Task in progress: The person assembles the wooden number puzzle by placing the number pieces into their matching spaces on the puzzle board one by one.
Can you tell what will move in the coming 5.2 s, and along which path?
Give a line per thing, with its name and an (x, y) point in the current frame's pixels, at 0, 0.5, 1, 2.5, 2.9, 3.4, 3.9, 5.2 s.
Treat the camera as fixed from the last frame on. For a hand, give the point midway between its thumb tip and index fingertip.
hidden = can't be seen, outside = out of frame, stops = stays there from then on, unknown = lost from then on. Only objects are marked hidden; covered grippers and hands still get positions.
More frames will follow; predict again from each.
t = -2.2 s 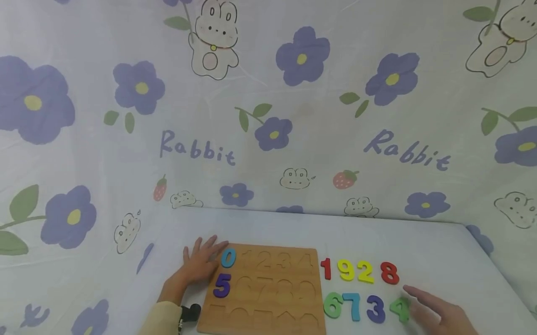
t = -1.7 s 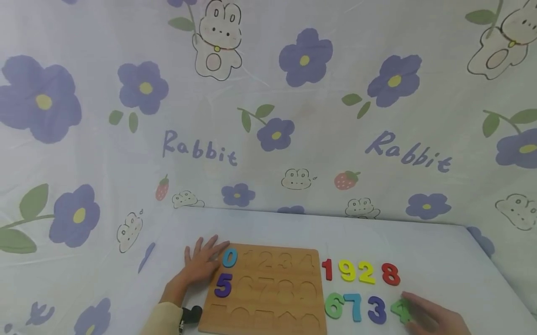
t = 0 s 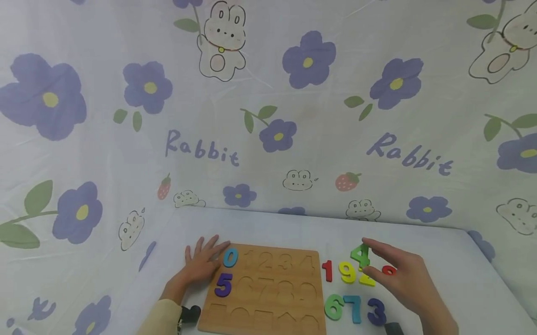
green number 4: (361, 255) (331, 247) (314, 252) (308, 265) stops
right hand: (357, 245) (330, 239) (315, 244) (312, 252) (333, 261) (361, 287) (374, 295) (368, 299)

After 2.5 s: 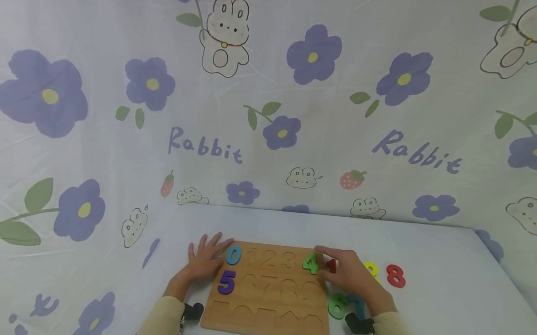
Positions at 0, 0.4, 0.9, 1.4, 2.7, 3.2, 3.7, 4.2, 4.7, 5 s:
purple number 3: (382, 311) (382, 311) (382, 311) (382, 311) (382, 310) (378, 283) (350, 252) (318, 237) (297, 245) (293, 251)
right hand: (316, 251) (337, 260) (365, 286) (378, 295) (372, 299) (371, 272) (348, 244) (318, 231) (298, 238) (294, 243)

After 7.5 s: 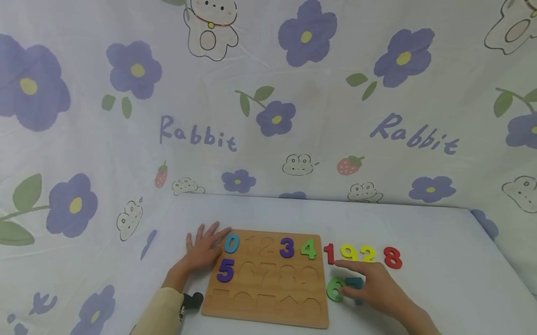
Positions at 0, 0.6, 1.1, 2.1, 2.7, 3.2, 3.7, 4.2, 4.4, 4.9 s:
blue number 7: (356, 288) (356, 289) (355, 289) (324, 260) (292, 259) (275, 264) (268, 273) stops
right hand: (333, 267) (351, 279) (351, 279) (324, 250) (294, 249) (277, 255) (269, 262) (269, 263) (274, 262) (298, 264)

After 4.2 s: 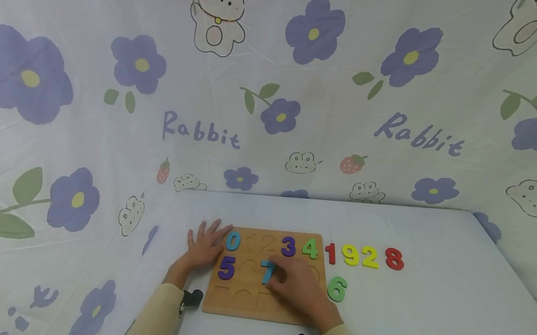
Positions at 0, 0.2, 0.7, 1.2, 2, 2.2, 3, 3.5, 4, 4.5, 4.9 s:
green number 6: (337, 289) (337, 289) (337, 289) (337, 289) (337, 291) (337, 290) (301, 263) (273, 255) (253, 264) (247, 271) (247, 270)
right hand: (270, 261) (275, 260) (299, 263) (327, 272) (332, 278) (332, 277) (301, 251) (276, 245) (257, 253) (250, 260) (251, 262)

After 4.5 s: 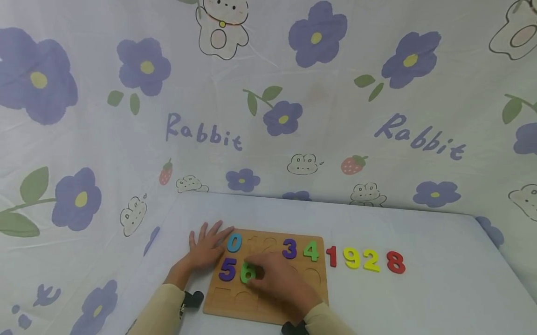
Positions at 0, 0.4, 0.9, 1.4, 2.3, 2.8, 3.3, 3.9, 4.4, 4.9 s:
red number 8: (395, 262) (395, 262) (395, 262) (395, 262) (395, 262) (396, 261) (396, 260) (388, 258) (359, 258) (332, 250)
right hand: (251, 262) (252, 263) (268, 260) (317, 259) (394, 257) (389, 252) (387, 253) (381, 250) (354, 249) (330, 241)

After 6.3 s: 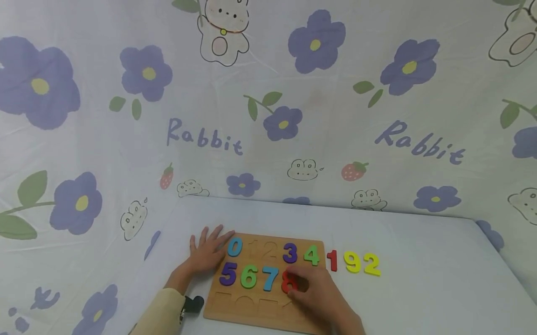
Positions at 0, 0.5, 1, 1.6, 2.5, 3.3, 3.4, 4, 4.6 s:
yellow number 2: (372, 264) (372, 264) (372, 264) (372, 264) (372, 264) (372, 264) (371, 260) (332, 241) (287, 229)
right hand: (288, 270) (290, 267) (307, 261) (348, 259) (364, 256) (365, 254) (365, 251) (330, 234) (291, 223)

